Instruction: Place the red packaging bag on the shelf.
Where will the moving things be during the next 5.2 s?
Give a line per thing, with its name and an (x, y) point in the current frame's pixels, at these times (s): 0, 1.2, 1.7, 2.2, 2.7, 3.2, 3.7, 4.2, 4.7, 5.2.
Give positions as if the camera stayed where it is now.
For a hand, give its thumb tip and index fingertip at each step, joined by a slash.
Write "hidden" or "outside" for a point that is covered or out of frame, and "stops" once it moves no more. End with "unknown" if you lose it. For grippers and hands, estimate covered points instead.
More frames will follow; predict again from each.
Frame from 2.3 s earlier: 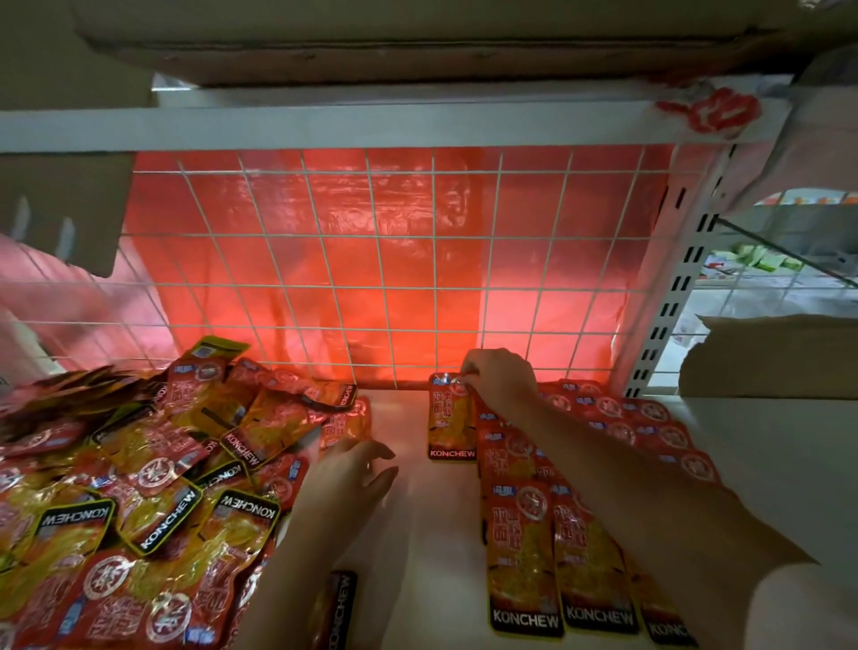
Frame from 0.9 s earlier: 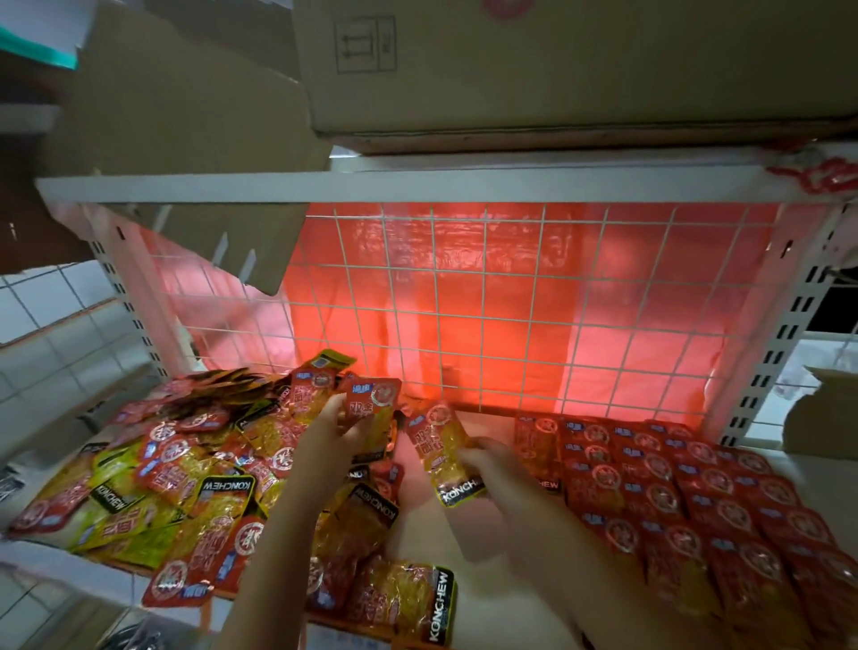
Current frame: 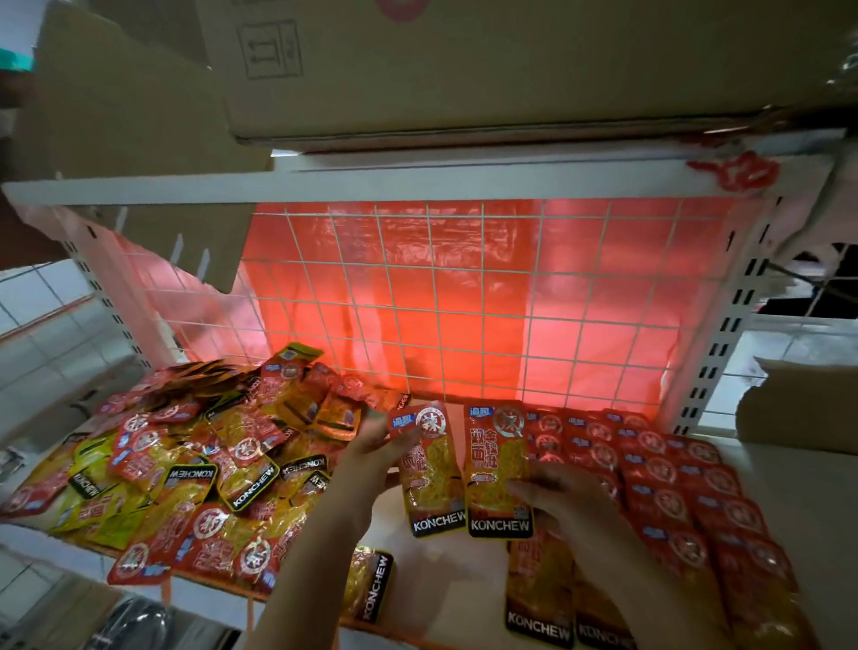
red KONCHEW snack packet: (429, 469) (483, 441) (489, 432) (487, 430) hidden hidden hidden hidden hidden hidden
red KONCHEW snack packet: (497, 469) (471, 489) (464, 460) (457, 460) (460, 447) stops
red KONCHEW snack packet: (375, 395) (375, 395) (375, 395) (375, 395) (375, 395) (377, 411) (362, 386) (333, 422) (347, 430) (327, 440)
red KONCHEW snack packet: (362, 583) (362, 583) (362, 583) (362, 583) (362, 583) (353, 579) (371, 503) (407, 468) (428, 453) (436, 452)
left hand: (418, 430)/(425, 418) (475, 424)/(474, 417) (479, 423)/(484, 419) (479, 427)/(486, 423) (382, 388)/(383, 380) (374, 407)/(368, 390) (368, 401)/(352, 384) (349, 424)/(333, 438) (351, 452)/(358, 433) (330, 429)/(334, 422)
right hand: (503, 486)/(501, 475) (511, 491)/(512, 486) (513, 451)/(512, 453) (509, 446)/(506, 443) (368, 525)/(383, 492) (343, 597)/(369, 555) (372, 514)/(381, 481) (391, 507)/(414, 470) (413, 487)/(421, 453) (427, 484)/(434, 454)

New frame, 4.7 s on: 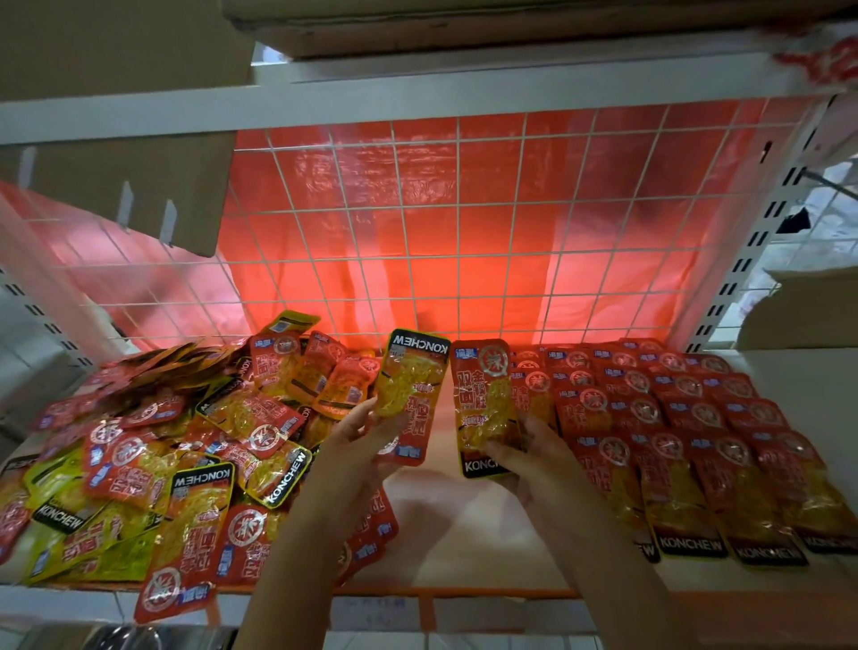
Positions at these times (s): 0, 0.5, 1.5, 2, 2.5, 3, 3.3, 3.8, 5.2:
red KONCHEW snack packet: (409, 397) (386, 410) (495, 436) (528, 417) (532, 412) (534, 413) (526, 413) hidden hidden
red KONCHEW snack packet: (485, 407) (497, 404) (579, 479) (553, 498) (548, 483) (548, 482) (544, 488) stops
red KONCHEW snack packet: (339, 496) (339, 496) (339, 496) (339, 496) (339, 496) (339, 496) (339, 496) (339, 496) (325, 451)
red KONCHEW snack packet: hidden hidden hidden hidden hidden hidden hidden (376, 506) (407, 440)
left hand: (408, 420)/(409, 399) (375, 400)/(379, 391) (483, 403)/(486, 402) (513, 408)/(509, 399) (510, 409)/(515, 398) (498, 400)/(506, 388) (431, 407)/(435, 394) (290, 452)/(290, 449) (334, 458)/(330, 441)
right hand: (480, 444)/(481, 409) (494, 438)/(495, 406) (586, 515)/(587, 485) (567, 512)/(568, 491) (564, 494)/(567, 483) (562, 480)/(564, 462) (508, 434)/(509, 413) (378, 466)/(386, 454) (427, 427)/(419, 425)

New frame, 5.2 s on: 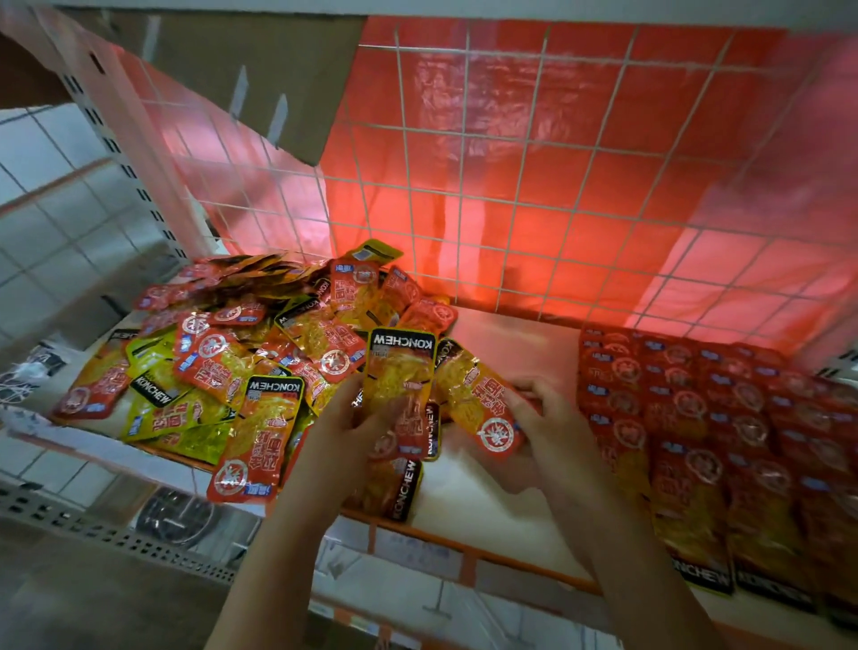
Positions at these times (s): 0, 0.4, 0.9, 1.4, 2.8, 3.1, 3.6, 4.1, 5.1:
red KONCHEW snack packet: (398, 391) (418, 398) (463, 388) (473, 402) (547, 334) (547, 328) (545, 325) hidden hidden
red KONCHEW snack packet: (476, 398) (527, 387) (575, 405) (574, 425) (571, 374) (569, 369) (569, 369) (567, 345) (567, 345)
red KONCHEW snack packet: (426, 322) (426, 322) (426, 322) (426, 322) (426, 322) (426, 322) (426, 322) (426, 322) (476, 313)
left hand: (404, 400)/(403, 382) (438, 432)/(431, 386) (455, 411)/(437, 392) (453, 400)/(458, 389) (535, 322)/(536, 318) (537, 326)/(540, 321) (537, 315)/(534, 321) (408, 284)/(389, 299) (401, 299)/(393, 291)
right hand: (500, 391)/(493, 387) (527, 416)/(539, 379) (587, 398)/(592, 391) (562, 429)/(557, 399) (567, 329)/(570, 326) (565, 331)/(572, 324) (564, 328)/(570, 320) (462, 320)/(465, 320) (467, 328)/(476, 307)

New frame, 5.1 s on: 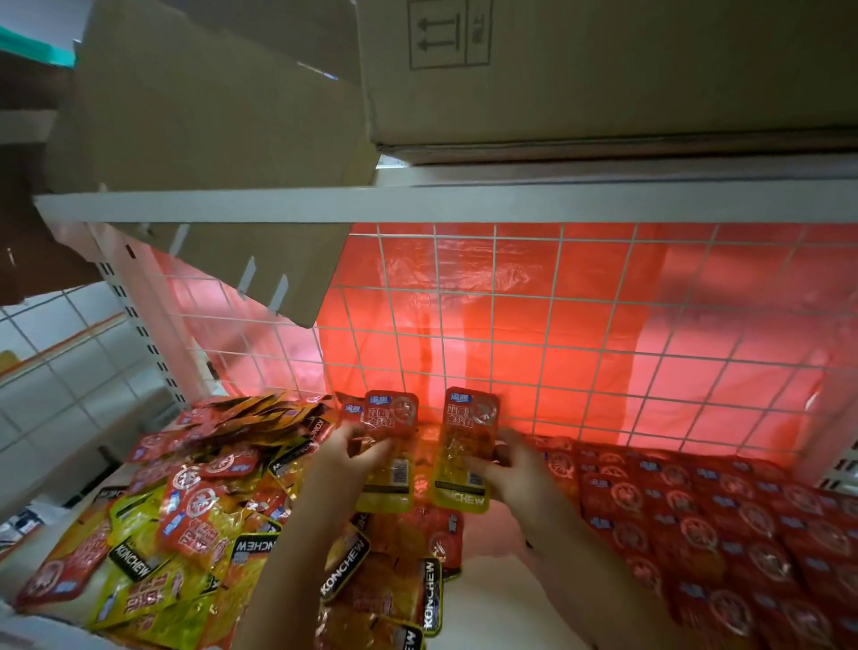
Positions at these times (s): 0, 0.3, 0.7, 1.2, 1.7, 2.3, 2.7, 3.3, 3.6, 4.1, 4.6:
red KONCHEW snack packet: (386, 450) (415, 497) (416, 488) (431, 508) (451, 508) (498, 523) (541, 520) (549, 490) (545, 480) hidden hidden
red KONCHEW snack packet: (465, 449) (486, 491) (510, 527) (522, 513) (537, 543) (597, 623) outside (578, 591) (570, 575) (560, 561) (560, 561)
left hand: (392, 441)/(383, 433) (417, 486)/(409, 470) (452, 473)/(409, 471) (421, 469)/(448, 495) (452, 483)/(447, 476) (492, 480)/(496, 484) (535, 477)/(529, 466) (538, 470)/(538, 465) (534, 469)/(538, 461) (474, 471)/(474, 461) (302, 475)/(280, 462)
right hand: (458, 463)/(466, 440) (489, 510)/(484, 479) (466, 530)/(491, 489) (529, 489)/(491, 492) (538, 546)/(535, 524) (596, 600)/(591, 590) (591, 601)/(587, 568) (574, 514)/(566, 494) (565, 501)/(565, 482) (526, 483)/(522, 462) (418, 545)/(424, 491)

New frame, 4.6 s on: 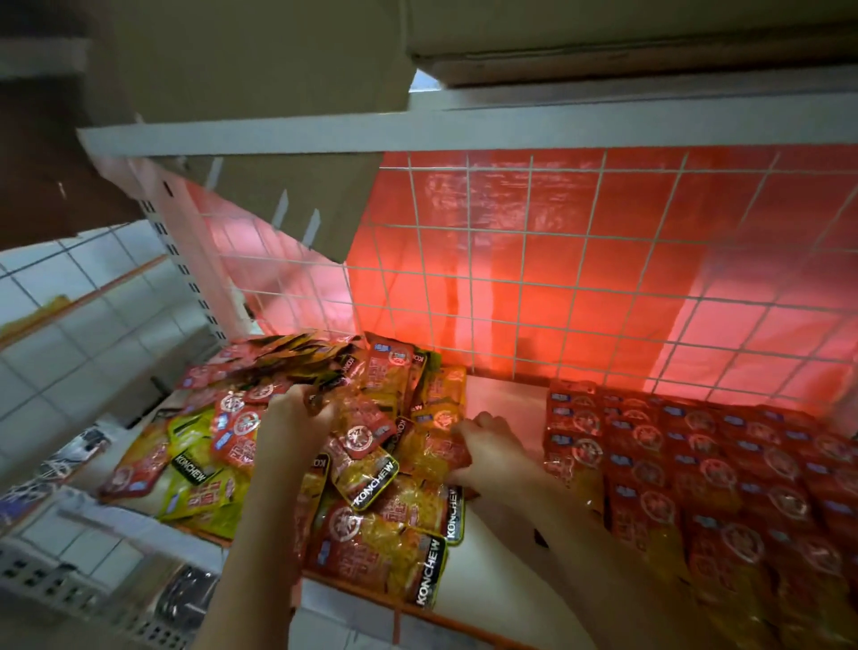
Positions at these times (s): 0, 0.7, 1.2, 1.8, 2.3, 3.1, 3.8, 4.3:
red KONCHEW snack packet: (351, 413) (350, 416) (354, 408) (409, 414) (464, 418) (495, 457) (513, 443) (524, 413)
red KONCHEW snack packet: (432, 453) (436, 444) (443, 424) (490, 442) (562, 467) (585, 544) (583, 546) (574, 538)
left hand: (335, 404)/(314, 393) (367, 411)/(317, 399) (369, 394)/(357, 382) (419, 433)/(416, 409) (458, 423)/(432, 409) (473, 423)/(486, 423) (502, 402)/(499, 394) (514, 386)/(517, 383)
right hand: (442, 470)/(449, 424) (453, 460)/(451, 425) (455, 410)/(453, 406) (493, 444)/(492, 420) (562, 470)/(566, 459) (588, 524)/(598, 529) (592, 519)/(608, 517) (629, 474)/(638, 454)

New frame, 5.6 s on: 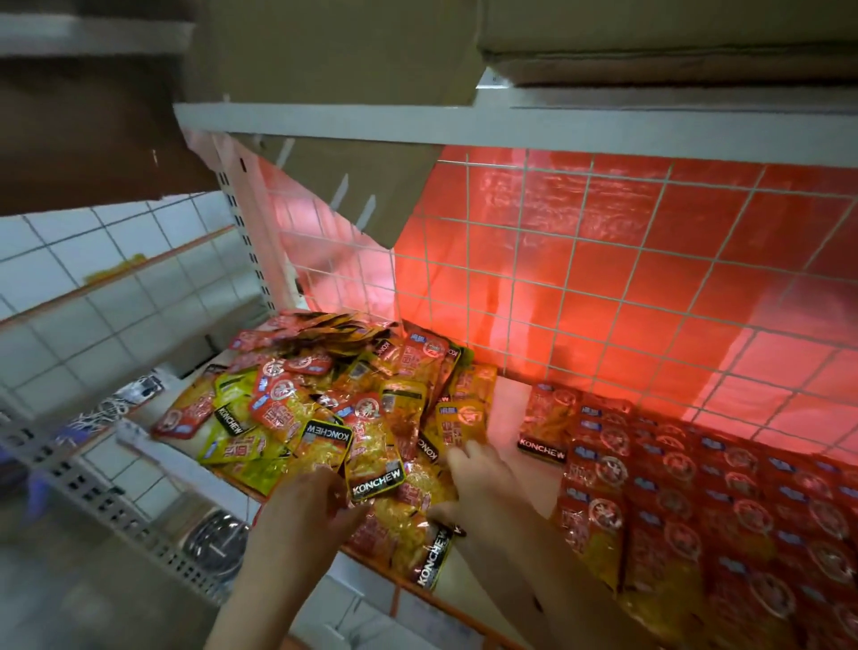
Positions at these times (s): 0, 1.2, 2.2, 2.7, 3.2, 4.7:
red KONCHEW snack packet: (371, 456) (344, 467) (432, 435) (530, 431) (540, 438) hidden
red KONCHEW snack packet: hidden (390, 426) (536, 438) (649, 474) (649, 478) (526, 466)
left hand: (373, 500)/(347, 497) (319, 419)/(321, 420) (435, 391)/(436, 398) (550, 394)/(542, 388) (545, 393)/(543, 395) (463, 359)/(459, 354)
right hand: (424, 501)/(439, 450) (386, 427)/(405, 402) (532, 460)/(528, 447) (625, 493)/(644, 470) (657, 477)/(657, 461) (508, 416)/(515, 403)

